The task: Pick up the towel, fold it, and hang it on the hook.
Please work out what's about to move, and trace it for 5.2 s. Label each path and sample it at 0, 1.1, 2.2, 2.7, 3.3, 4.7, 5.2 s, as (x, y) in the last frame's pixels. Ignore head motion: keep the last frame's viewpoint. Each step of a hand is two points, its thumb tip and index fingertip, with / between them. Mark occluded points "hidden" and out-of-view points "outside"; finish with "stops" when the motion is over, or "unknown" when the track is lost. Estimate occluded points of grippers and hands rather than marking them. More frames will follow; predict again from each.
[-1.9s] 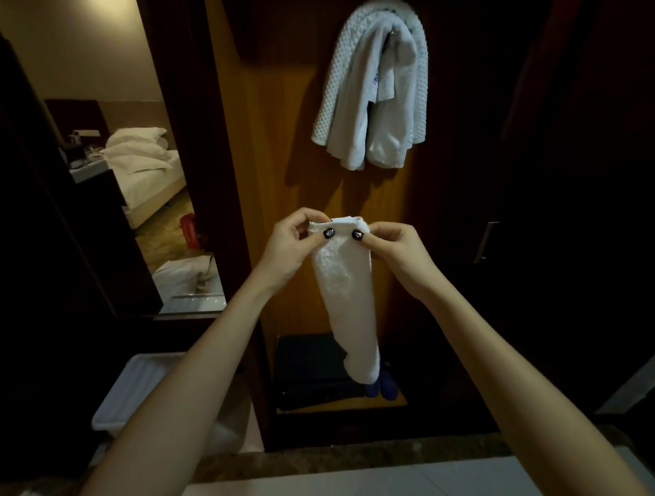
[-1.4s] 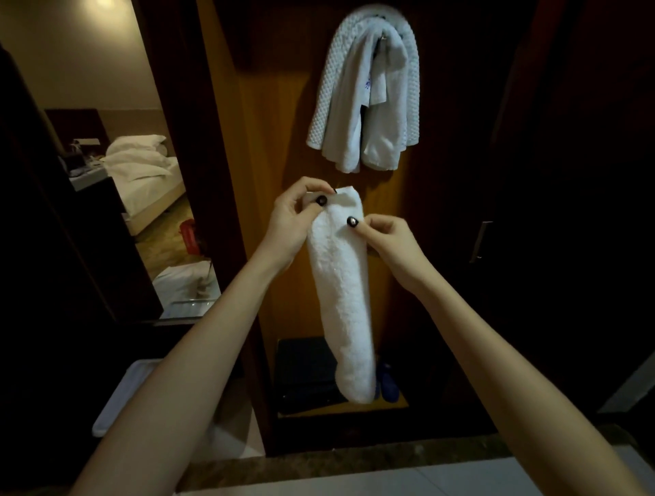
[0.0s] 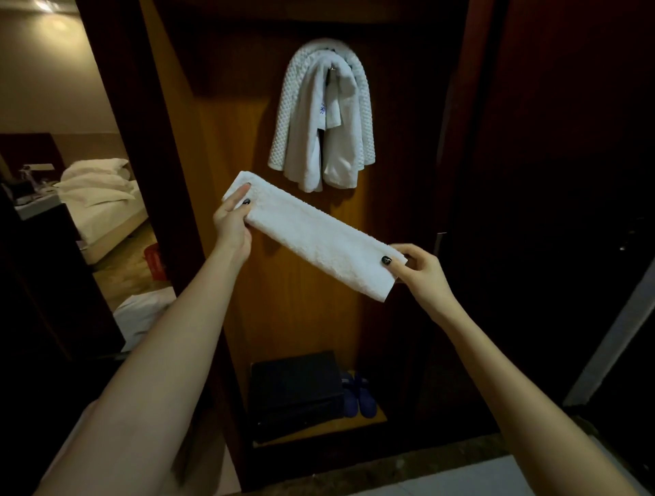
small plain white towel: (315, 237) (319, 161) (326, 54) (331, 54) (294, 97) stops
left hand: (255, 206)/(253, 187) (270, 133)/(263, 110) (281, 78)/(280, 77) (322, 95)/(305, 74) (280, 164)/(273, 141) outside outside
right hand: (384, 257)/(380, 253) (377, 185)/(376, 197) (373, 82)/(366, 76) (354, 86)/(349, 92) (312, 154)/(320, 133) outside outside

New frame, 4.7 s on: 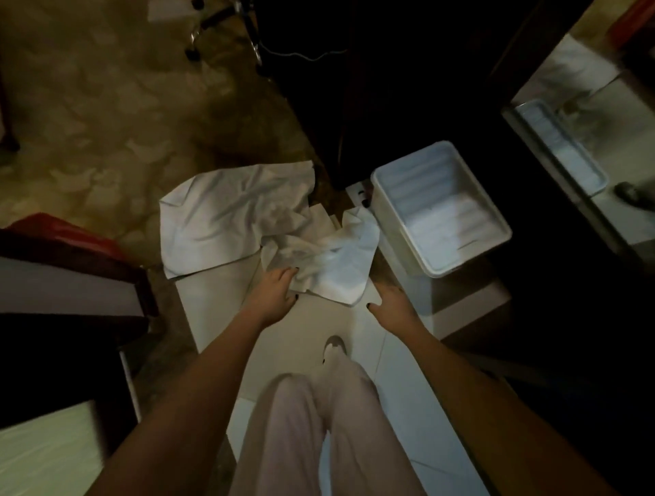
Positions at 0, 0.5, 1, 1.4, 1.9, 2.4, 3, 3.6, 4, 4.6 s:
white waffle-textured towel: (325, 261) (325, 261) (328, 255) (339, 250) (402, 193) (497, 147) outside hidden hidden hidden
left hand: (295, 294)/(294, 266) (337, 260)/(341, 246) (361, 258)/(372, 250) (360, 236)/(369, 235) (402, 139)/(397, 134) (449, 91)/(453, 90) (619, 30)/(586, 66) unknown
right hand: (370, 301)/(375, 279) (358, 275)/(369, 269) (359, 282)/(359, 283) (374, 244)/(371, 245) (446, 146)/(442, 142) outside unknown

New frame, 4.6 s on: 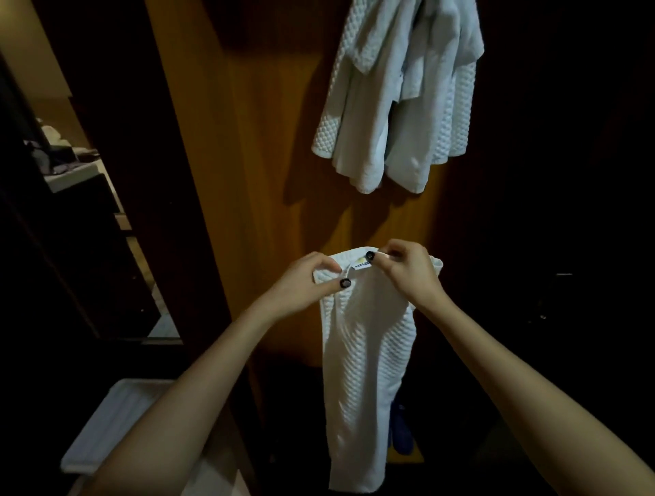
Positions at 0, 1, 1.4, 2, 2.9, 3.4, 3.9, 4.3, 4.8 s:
white waffle-textured towel: (363, 363) (361, 321) (329, 303) (358, 329) (337, 324) (343, 320) (330, 318) (348, 302) (373, 282)
left hand: (344, 278)/(342, 272) (345, 215)/(343, 217) (293, 198)/(290, 200) (303, 234)/(305, 228) (336, 220)/(338, 213) (338, 223)/(340, 204) (326, 216)/(321, 204) (333, 205)/(336, 185) (372, 178)/(373, 156)
right hand: (370, 254)/(378, 265) (399, 266)/(411, 271) (396, 240)/(414, 253) (403, 235)/(415, 238) (351, 230)/(350, 224) (346, 211)/(352, 210) (365, 241)/(361, 227) (374, 167)/(377, 157) (396, 172)/(410, 148)

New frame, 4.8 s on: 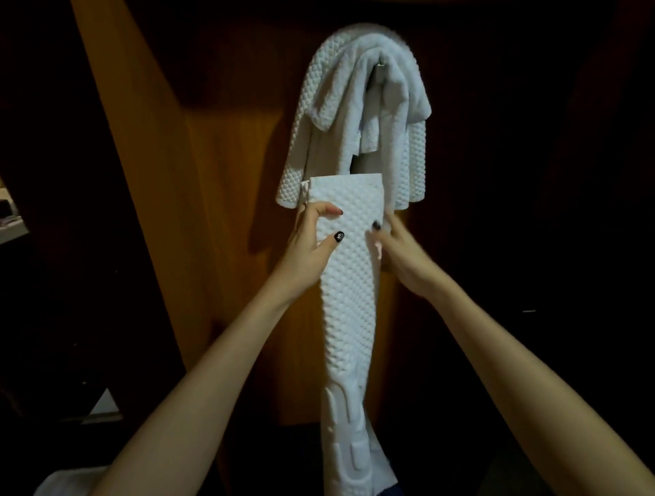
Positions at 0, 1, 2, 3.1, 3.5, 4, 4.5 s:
white waffle-textured towel: (348, 343) (368, 315) (354, 350) (394, 373) (395, 376) (405, 381) (383, 377)
left hand: (339, 234)/(338, 214) (329, 258)/(326, 236) (350, 259)/(343, 266) (389, 322)/(367, 257) (388, 285)/(386, 255) (378, 324)/(353, 299) (376, 354)/(386, 340)
right hand: (363, 226)/(373, 200) (386, 213)/(394, 194) (383, 290)/(401, 246) (417, 266)/(425, 229) (420, 317)/(435, 282) (417, 285)/(423, 257) (424, 284)/(432, 255)

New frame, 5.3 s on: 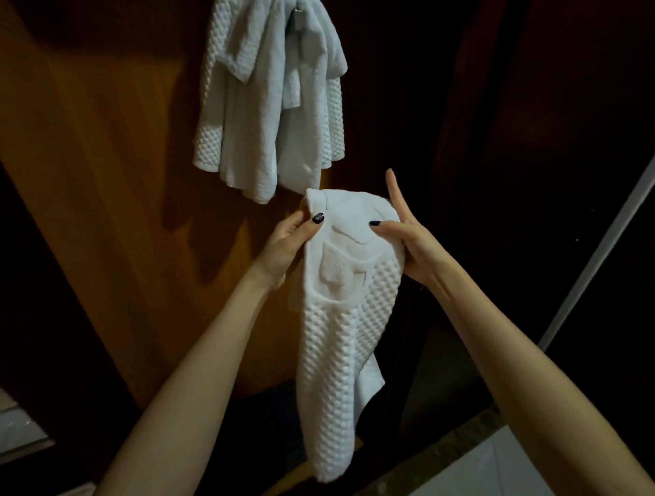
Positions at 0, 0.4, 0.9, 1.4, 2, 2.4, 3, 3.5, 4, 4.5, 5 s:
white waffle-textured towel: (345, 291) (341, 286) (327, 285) (352, 293) (374, 301) (378, 309) (369, 300) (363, 317) (406, 325) (374, 299) (398, 274)
left hand: (322, 219)/(332, 211) (338, 202)/(344, 193) (327, 218)/(318, 181) (301, 263)/(318, 257) (341, 302)/(346, 311) (346, 318)/(350, 338) (347, 284)/(328, 267) (367, 243)/(371, 240) (372, 226)/(382, 227) (352, 213)/(355, 218) (357, 203)/(365, 196)
right hand: (366, 227)/(386, 173) (378, 209)/(400, 205) (342, 224)/(371, 189) (363, 207)/(370, 176) (381, 208)/(387, 187) (397, 205)/(404, 189) (378, 235)/(387, 210) (401, 227)/(402, 208) (438, 241)/(411, 253) (393, 256)/(391, 233) (346, 274)/(384, 224)

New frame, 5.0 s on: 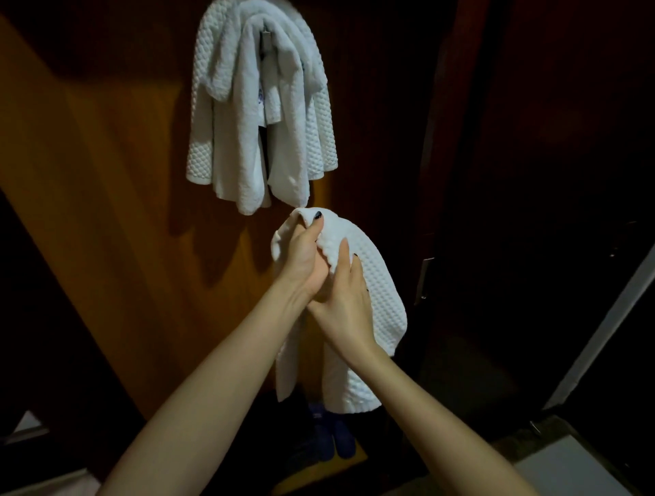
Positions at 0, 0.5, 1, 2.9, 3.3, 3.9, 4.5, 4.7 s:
white waffle-textured towel: (358, 291) (319, 286) (307, 343) (319, 352) (302, 348) (273, 341) (326, 365) (322, 369)
left hand: (320, 218)/(328, 211) (275, 238)/(274, 232) (274, 262)/(273, 257) unknown
right hand: (302, 289)/(346, 239) (395, 287)/(403, 289) (351, 239)/(354, 244) (337, 287)/(319, 288) unknown

